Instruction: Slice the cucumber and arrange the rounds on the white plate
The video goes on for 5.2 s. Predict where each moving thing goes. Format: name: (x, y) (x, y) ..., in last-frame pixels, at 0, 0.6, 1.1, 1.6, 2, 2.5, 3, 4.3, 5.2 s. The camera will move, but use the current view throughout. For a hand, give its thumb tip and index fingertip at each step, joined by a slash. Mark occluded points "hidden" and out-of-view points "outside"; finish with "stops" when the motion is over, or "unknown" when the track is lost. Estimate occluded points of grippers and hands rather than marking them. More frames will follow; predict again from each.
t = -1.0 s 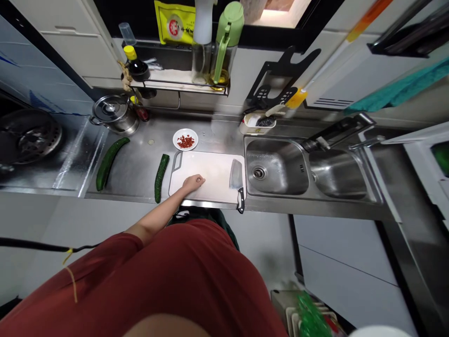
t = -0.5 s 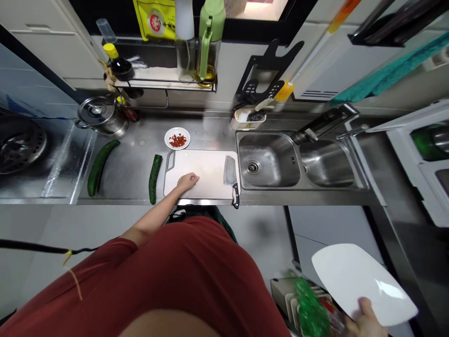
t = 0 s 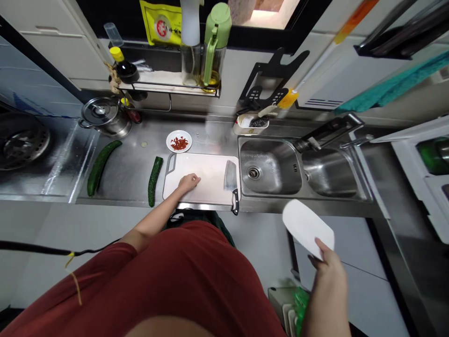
white square plate: (308, 228) (231, 152) (215, 144) (212, 143) stops
cucumber with a cut end: (154, 180) (154, 180) (154, 180) (154, 180) (154, 180) (154, 180) (154, 180) (167, 177) (180, 181)
black-handled kitchen knife: (232, 185) (232, 185) (232, 185) (232, 185) (232, 185) (232, 185) (232, 185) (234, 184) (220, 176)
left hand: (200, 178)/(197, 182) (214, 154)/(213, 157) (202, 153)/(199, 151) (199, 154)/(197, 150) (198, 154)/(197, 151) (198, 154)/(196, 150) (183, 153)/(182, 151) (180, 175)/(179, 164) (191, 180)/(193, 170)
right hand: (307, 231)/(311, 224) (241, 155)/(242, 154) (224, 149)/(227, 144) (221, 149)/(225, 143) (220, 150)/(226, 144) (222, 151)/(227, 143) (232, 166)/(235, 164) (231, 184)/(236, 186) (219, 181)/(220, 181)

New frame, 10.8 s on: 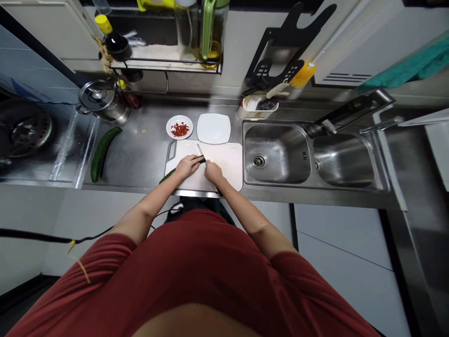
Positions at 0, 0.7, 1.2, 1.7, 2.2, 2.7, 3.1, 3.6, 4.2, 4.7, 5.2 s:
black-handled kitchen knife: (205, 159) (208, 167) (205, 160) (208, 167) (207, 164) (204, 159) (208, 166) (209, 169) (205, 159) (206, 163) (209, 168)
right hand: (209, 169)/(207, 164) (212, 174)/(209, 171) (210, 170)/(207, 166) (212, 175)/(210, 172) (210, 173)/(208, 170) (208, 168)/(206, 164) (212, 176)/(209, 173) (214, 180)/(211, 177) (207, 168)/(206, 165) (210, 172)/(208, 169) (213, 179)/(211, 176)

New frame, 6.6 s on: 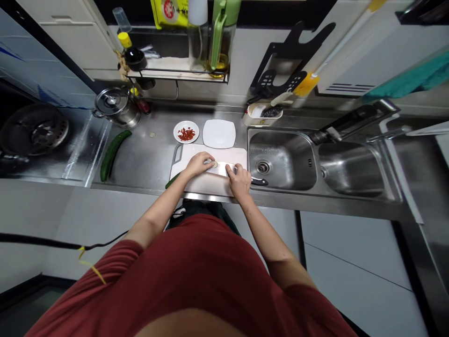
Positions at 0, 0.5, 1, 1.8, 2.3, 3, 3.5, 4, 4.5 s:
black-handled kitchen knife: (232, 172) (232, 172) (233, 172) (233, 170) (230, 161) (214, 166) (213, 167) (212, 166) (213, 172)
round cucumber slice: (215, 164) (197, 152) (188, 149) stops
left hand: (214, 164)/(215, 162) (196, 151)/(195, 151) (185, 149)/(186, 149) (186, 149)/(185, 148) (203, 164)/(204, 162) (205, 165)/(208, 163) stops
right hand: (233, 177)/(227, 165) (237, 179)/(233, 168) (238, 179)/(234, 169) (237, 178)/(235, 168) (230, 166)/(227, 163) (216, 172)/(216, 168) (215, 174)/(215, 171) (215, 176)/(213, 172) (218, 182)/(215, 177)

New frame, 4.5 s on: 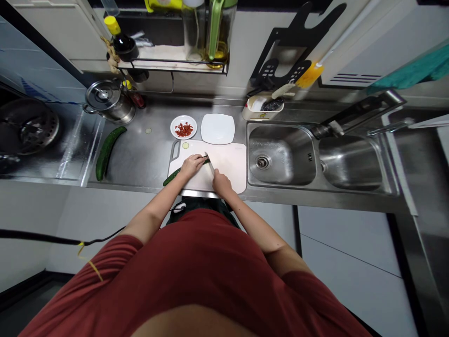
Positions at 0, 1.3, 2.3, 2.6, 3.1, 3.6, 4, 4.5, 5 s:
right hand: (217, 179)/(214, 174) (215, 174)/(213, 171) (213, 170)/(211, 165) (215, 174)/(212, 170) (213, 171)/(211, 167) (214, 174)/(212, 169) (216, 177)/(213, 173) (214, 174)/(212, 170) (212, 171)/(210, 167)

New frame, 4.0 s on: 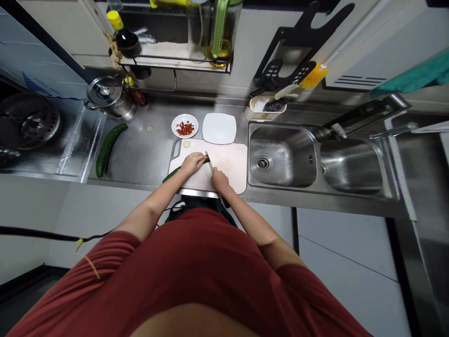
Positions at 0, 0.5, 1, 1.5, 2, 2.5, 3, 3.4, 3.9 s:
right hand: (216, 177)/(213, 173) (214, 173)/(212, 170) (213, 170)/(211, 166) (217, 179)/(214, 176) (212, 172)/(211, 168) (213, 172)/(211, 168) (216, 177)/(214, 173) (212, 168)/(210, 165) (214, 175)/(213, 171)

